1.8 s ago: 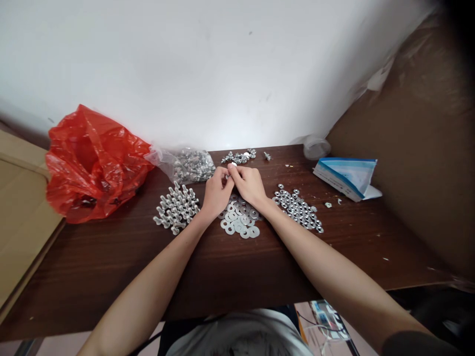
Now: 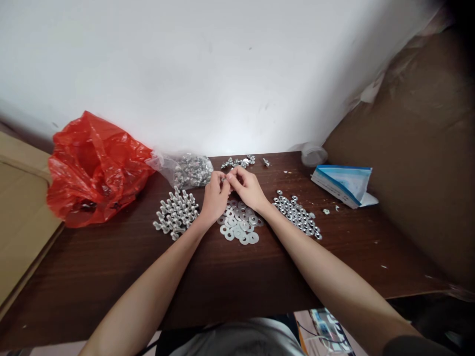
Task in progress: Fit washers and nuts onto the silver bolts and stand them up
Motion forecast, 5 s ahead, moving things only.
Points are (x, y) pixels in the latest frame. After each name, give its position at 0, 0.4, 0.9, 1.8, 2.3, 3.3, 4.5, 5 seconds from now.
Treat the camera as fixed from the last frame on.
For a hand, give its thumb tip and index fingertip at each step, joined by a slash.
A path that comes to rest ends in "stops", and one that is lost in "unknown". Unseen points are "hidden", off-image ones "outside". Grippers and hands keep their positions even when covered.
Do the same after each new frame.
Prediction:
right hand: (227, 175)/(229, 181) (227, 178)/(226, 177) (235, 172)/(234, 172) (232, 177)/(229, 174) (232, 175)/(231, 171) (228, 177)/(229, 177) (224, 179)/(226, 181) (225, 178)/(225, 182)

